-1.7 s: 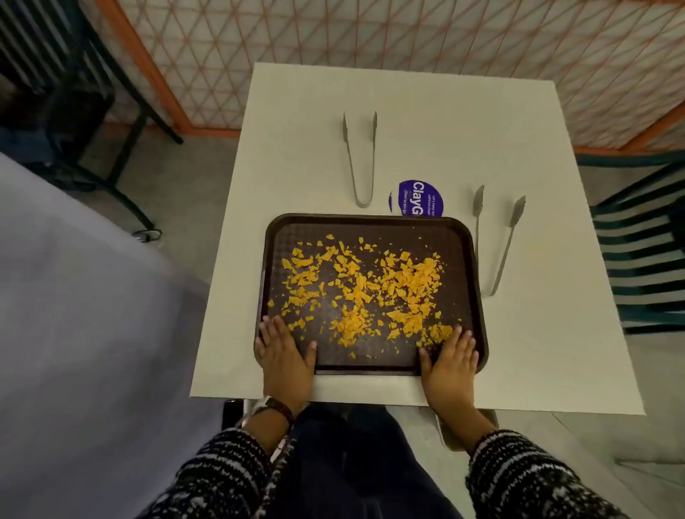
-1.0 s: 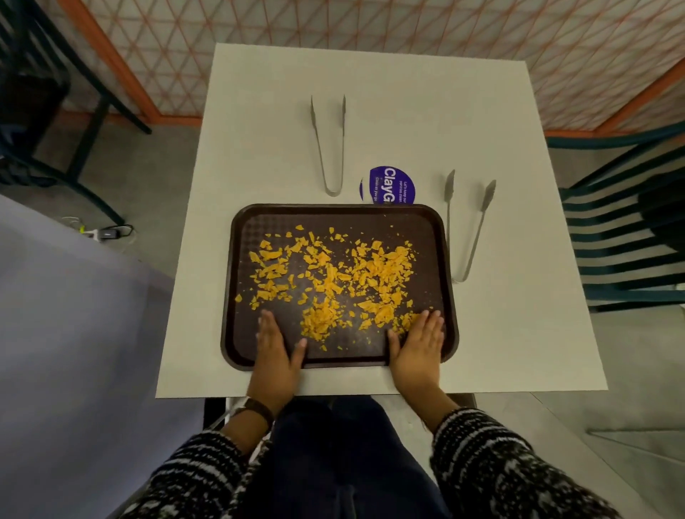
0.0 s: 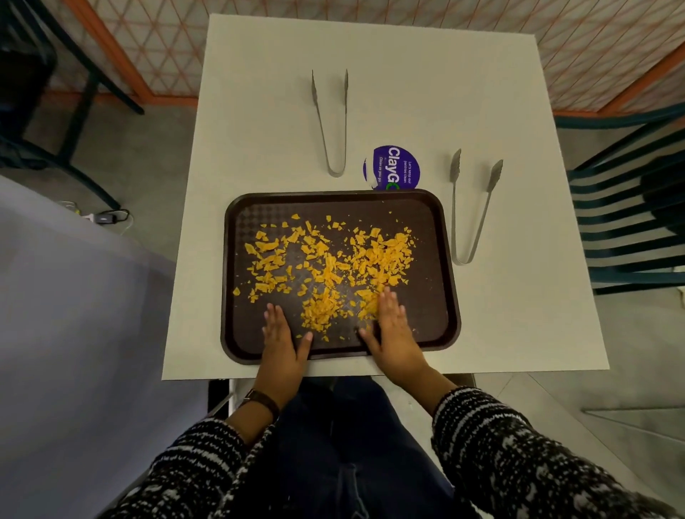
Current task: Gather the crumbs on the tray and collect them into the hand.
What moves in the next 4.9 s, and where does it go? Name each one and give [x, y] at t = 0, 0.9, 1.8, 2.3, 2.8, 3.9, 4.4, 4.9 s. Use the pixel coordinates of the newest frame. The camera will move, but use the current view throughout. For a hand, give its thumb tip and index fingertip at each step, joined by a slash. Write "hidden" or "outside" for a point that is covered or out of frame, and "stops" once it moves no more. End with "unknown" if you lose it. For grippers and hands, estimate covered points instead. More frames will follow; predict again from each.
yellow crumbs: [334, 270] [331, 272] [335, 272] [338, 269] [333, 273] [339, 277] [346, 277] [343, 288]
left hand: [309, 331]/[276, 303] [286, 317]/[250, 291] [270, 283]/[239, 253] [317, 289]/[293, 258] [274, 265]/[245, 240] [278, 234]/[251, 214] [331, 262]/[320, 232] [341, 232]/[330, 206]
right hand: [359, 328]/[382, 291] [379, 308]/[413, 287] [373, 295]/[402, 271] [403, 278]/[429, 253] [340, 303]/[358, 265] [371, 260]/[384, 231] [366, 232]/[381, 210] [368, 226]/[367, 212]

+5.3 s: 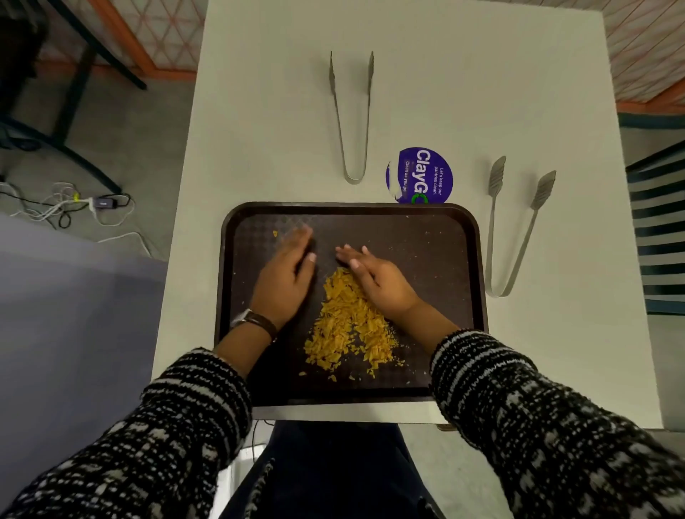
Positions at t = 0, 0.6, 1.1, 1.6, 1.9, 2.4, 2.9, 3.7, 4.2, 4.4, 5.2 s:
yellow crumbs: [349, 321] [366, 315] [352, 316] [357, 331] [352, 315] [362, 316] [344, 313] [350, 318] [352, 311] stops
left hand: [312, 253]/[307, 224] [360, 295]/[359, 258] [279, 268]/[253, 241] [363, 297]/[351, 255] [285, 259]/[259, 227] [351, 291]/[343, 252] [291, 309]/[254, 285] [299, 390]/[288, 288] [348, 368]/[331, 273] [335, 393]/[318, 292] [323, 360]/[295, 274]
right hand: [351, 262]/[339, 254] [419, 249]/[426, 228] [396, 256]/[389, 238] [355, 271]/[354, 246] [377, 247]/[369, 231] [422, 290]/[420, 266] [374, 322]/[400, 291] [417, 383]/[422, 306] [355, 353]/[376, 281] [359, 385]/[373, 305] [385, 367]/[413, 292]

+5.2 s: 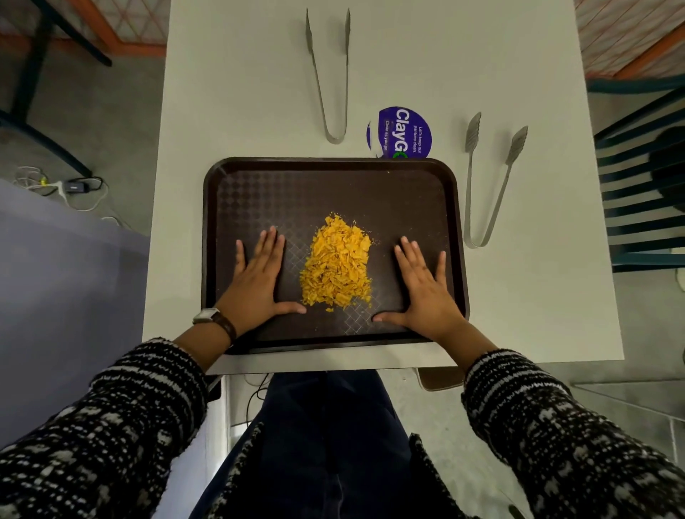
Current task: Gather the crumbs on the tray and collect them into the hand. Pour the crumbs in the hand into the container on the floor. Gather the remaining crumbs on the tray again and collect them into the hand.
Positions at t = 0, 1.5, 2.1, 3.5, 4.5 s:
yellow crumbs: [337, 263] [346, 241] [391, 280] [455, 354] [455, 354]
left hand: [313, 309]/[282, 231] [328, 222]/[342, 214] [370, 262]/[389, 249] [472, 356]/[470, 355] [352, 279]/[368, 268]
right hand: [372, 316]/[397, 245] [369, 225]/[345, 218] [420, 270]/[405, 262] [485, 375]/[465, 362] [446, 312]/[444, 291]

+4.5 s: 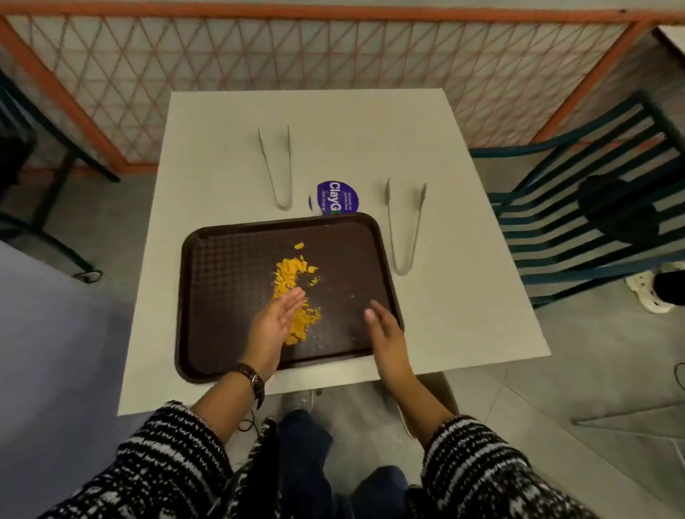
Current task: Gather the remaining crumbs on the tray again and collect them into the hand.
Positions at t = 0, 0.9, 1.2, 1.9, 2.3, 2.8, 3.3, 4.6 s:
yellow crumbs: [293, 294] [279, 284] [280, 275] [284, 284] [278, 279] [274, 279] [286, 265] [292, 256]
left hand: [288, 296]/[303, 290] [240, 287]/[252, 284] [233, 280]/[249, 280] [233, 282]/[250, 283] [239, 282]/[251, 279] [250, 296]/[249, 280] [293, 274]/[284, 260] [274, 244]/[295, 231]
right hand: [364, 314]/[368, 303] [275, 316]/[287, 273] [261, 338]/[266, 285] [306, 341]/[301, 281] [283, 287]/[291, 246] [282, 277]/[286, 256] [277, 275]/[293, 260] [315, 245]/[296, 235]

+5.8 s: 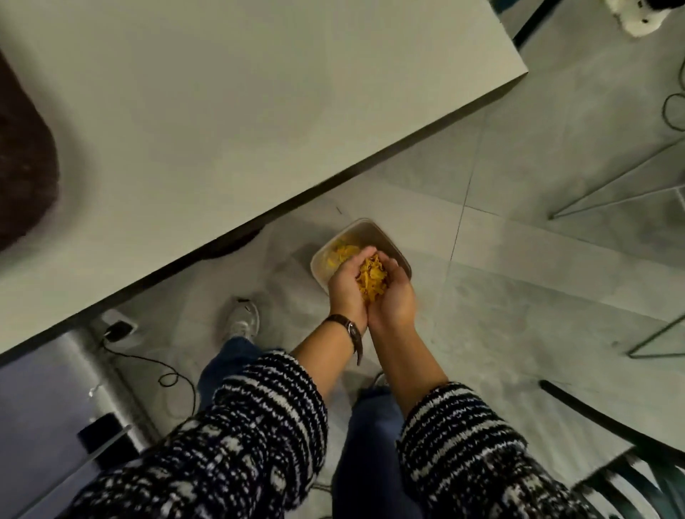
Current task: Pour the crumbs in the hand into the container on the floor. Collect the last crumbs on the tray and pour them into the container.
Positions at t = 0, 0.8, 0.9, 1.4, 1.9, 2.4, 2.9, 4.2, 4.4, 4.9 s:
yellow crumbs: [371, 277] [351, 254] [351, 254] [351, 254] [351, 254] [351, 254] [154, 225] [159, 229] [153, 230] [140, 236]
left hand: [371, 255]/[385, 251] [335, 221]/[346, 236] [343, 223]/[352, 238] [391, 243]/[401, 254] unknown
right hand: [383, 261]/[374, 251] [371, 254]/[362, 263] [379, 250]/[364, 253] [430, 236]/[380, 234] unknown

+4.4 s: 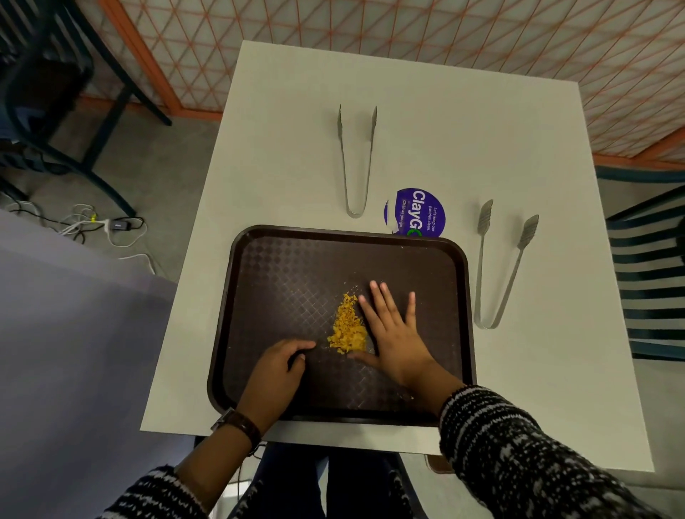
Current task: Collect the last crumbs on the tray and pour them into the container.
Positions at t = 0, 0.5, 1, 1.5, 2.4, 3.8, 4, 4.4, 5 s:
yellow crumbs: [347, 326] [344, 329] [346, 337] [349, 332] [357, 347] [396, 402] [451, 461] [481, 492] [479, 435]
left hand: [301, 352]/[315, 340] [332, 350]/[314, 301] [319, 330]/[312, 293] [344, 341]/[346, 305] [356, 347]/[363, 323] [399, 396]/[426, 403] [467, 461]/[493, 468] [495, 490]/[503, 487] [473, 444]/[472, 445]
right hand: [348, 352]/[362, 295] [341, 308]/[359, 266] [372, 334]/[376, 301] [349, 337]/[362, 311] [403, 351]/[408, 328] [497, 436]/[461, 416] [563, 510]/[520, 477] outside/[511, 518] [474, 451]/[470, 434]

